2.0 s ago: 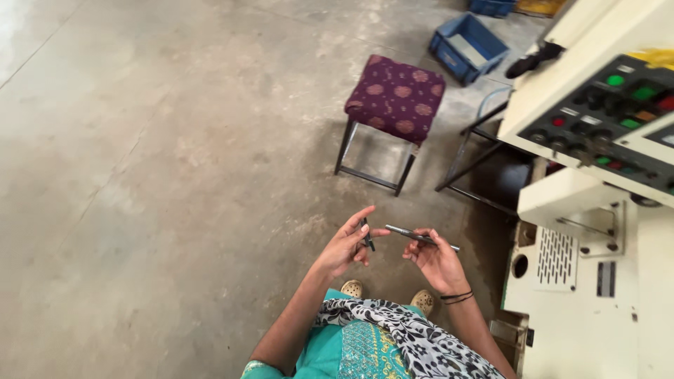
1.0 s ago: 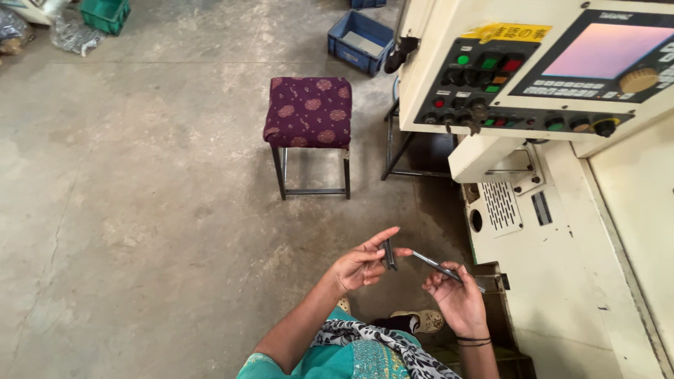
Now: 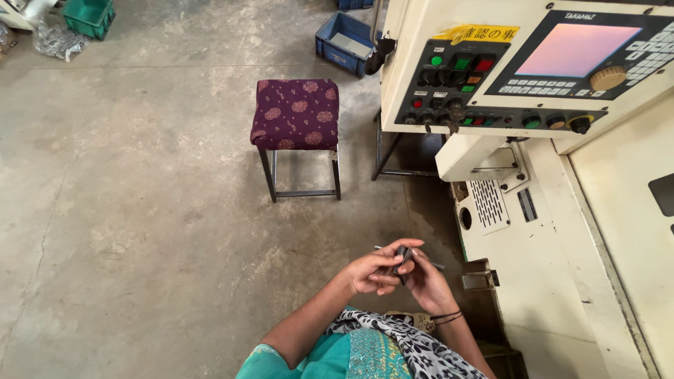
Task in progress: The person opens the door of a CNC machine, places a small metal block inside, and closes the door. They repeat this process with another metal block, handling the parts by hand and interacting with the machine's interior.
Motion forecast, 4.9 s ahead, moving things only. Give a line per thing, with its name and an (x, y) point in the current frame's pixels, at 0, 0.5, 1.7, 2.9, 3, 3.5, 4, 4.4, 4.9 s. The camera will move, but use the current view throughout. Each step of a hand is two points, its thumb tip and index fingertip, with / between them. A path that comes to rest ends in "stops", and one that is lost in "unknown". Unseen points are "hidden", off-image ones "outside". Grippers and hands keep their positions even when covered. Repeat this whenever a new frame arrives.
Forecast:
flat metal gauge blocks: (401, 260) (392, 282) (388, 260) (387, 269) (386, 269) (331, 254) (216, 306) (247, 281) (405, 225)
steel rod: (413, 259) (408, 273) (411, 263) (410, 267) (409, 267) (363, 248) (297, 251) (310, 236) (487, 269)
left hand: (401, 255)/(420, 241) (385, 277)/(408, 257) (377, 241)/(400, 233) (375, 258)/(398, 243) (374, 259)/(397, 244) (327, 253)/(335, 228) (200, 317)/(201, 291) (234, 288)/(249, 267) (419, 244)/(433, 232)
right hand: (418, 255)/(408, 251) (410, 265)/(402, 270) (403, 262)/(393, 256) (401, 261)/(396, 265) (400, 260)/(395, 264) (368, 236)/(354, 245) (297, 241)/(291, 252) (310, 228)/(300, 237) (498, 271)/(483, 261)

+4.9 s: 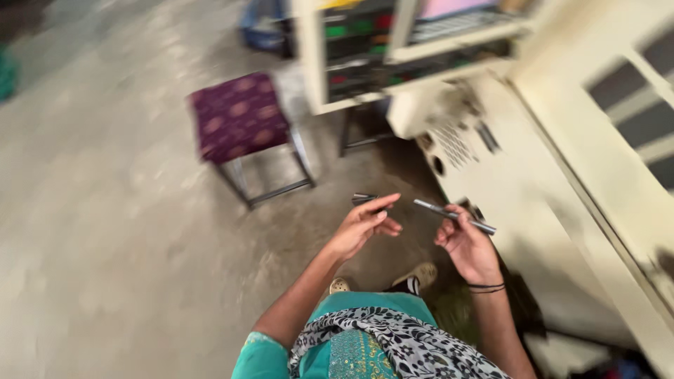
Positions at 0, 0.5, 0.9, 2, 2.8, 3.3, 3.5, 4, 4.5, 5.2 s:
flat metal gauge blocks: (365, 200) (622, 215) outside outside (625, 33) (594, 9) (594, 0) outside stops
steel rod: (454, 217) outside outside outside outside outside outside outside outside hidden
cream sliding machine door with windows: (621, 111) (621, 111) (621, 111) outside outside outside outside outside outside outside
left hand: (383, 214)/(394, 198) (648, 255)/outside outside outside (661, 41)/(659, 44) (625, 16)/(621, 26) (622, 9)/(620, 16) (614, 7)/(612, 16) (623, 3)/(621, 12) (617, 6)/(616, 15)
right hand: (464, 215)/(449, 211) outside outside outside outside outside outside outside outside outside

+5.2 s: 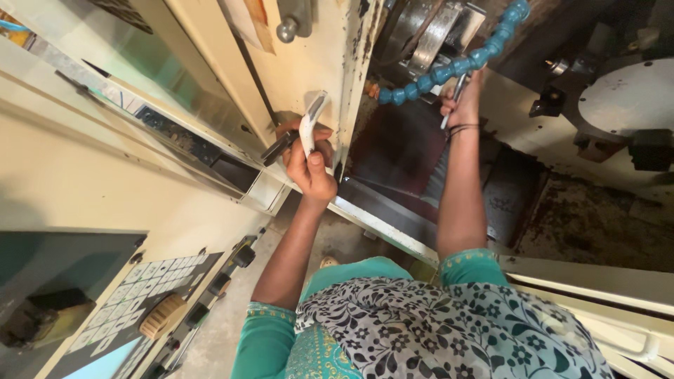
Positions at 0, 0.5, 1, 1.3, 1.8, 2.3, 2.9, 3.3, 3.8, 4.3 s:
flat metal gauge blocks: (279, 147) (279, 150) (280, 150) (300, 169) (252, 351) outside (526, 292) (577, 287) (603, 303) (535, 346)
steel rod: (455, 100) (471, 81) (474, 86) (504, 130) (316, 352) (268, 336) (540, 361) outside outside (573, 377)
cream sliding machine door with windows: (290, 72) (289, 67) (290, 65) (299, 83) (377, 199) (377, 199) (461, 215) (513, 226) (533, 243) (527, 258)
left hand: (312, 156)/(326, 133) (313, 157)/(326, 132) (304, 154)/(322, 130) (331, 161)/(339, 136) (290, 324)/(260, 304) (306, 364)/(273, 347) (593, 309)/(565, 260) (622, 308)/(636, 295) (657, 324)/(667, 305) (517, 330)/(536, 337)
right hand: (489, 49)/(455, 80) (459, 75)/(486, 51) (456, 71)/(480, 48) (475, 101)/(483, 83) (315, 272)/(299, 263) (267, 292)/(235, 264) (485, 305)/(491, 291) (519, 324)/(526, 315) (555, 344)/(564, 333) (519, 316)/(508, 312)

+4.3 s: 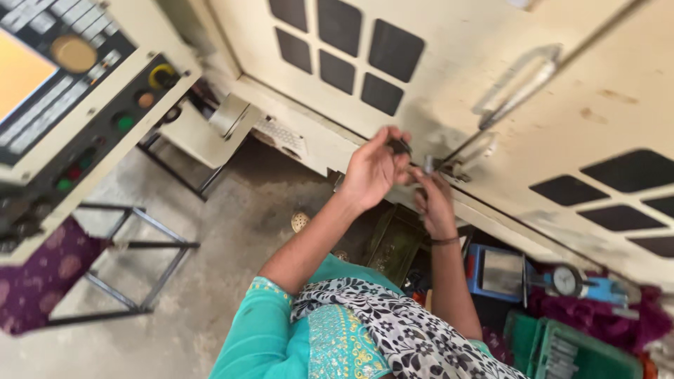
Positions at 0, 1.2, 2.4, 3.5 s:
flat metal gauge blocks: (398, 146) (300, 171) (367, 204) (407, 217)
steel rod: (429, 171) (316, 144) (368, 196) (418, 211)
left hand: (383, 132)/(398, 138) (287, 170)/(300, 163) (355, 175)/(367, 202) (415, 194)/(412, 216)
right hand: (422, 177)/(415, 179) (301, 153)/(303, 152) (372, 200)/(371, 191) (413, 216)/(419, 224)

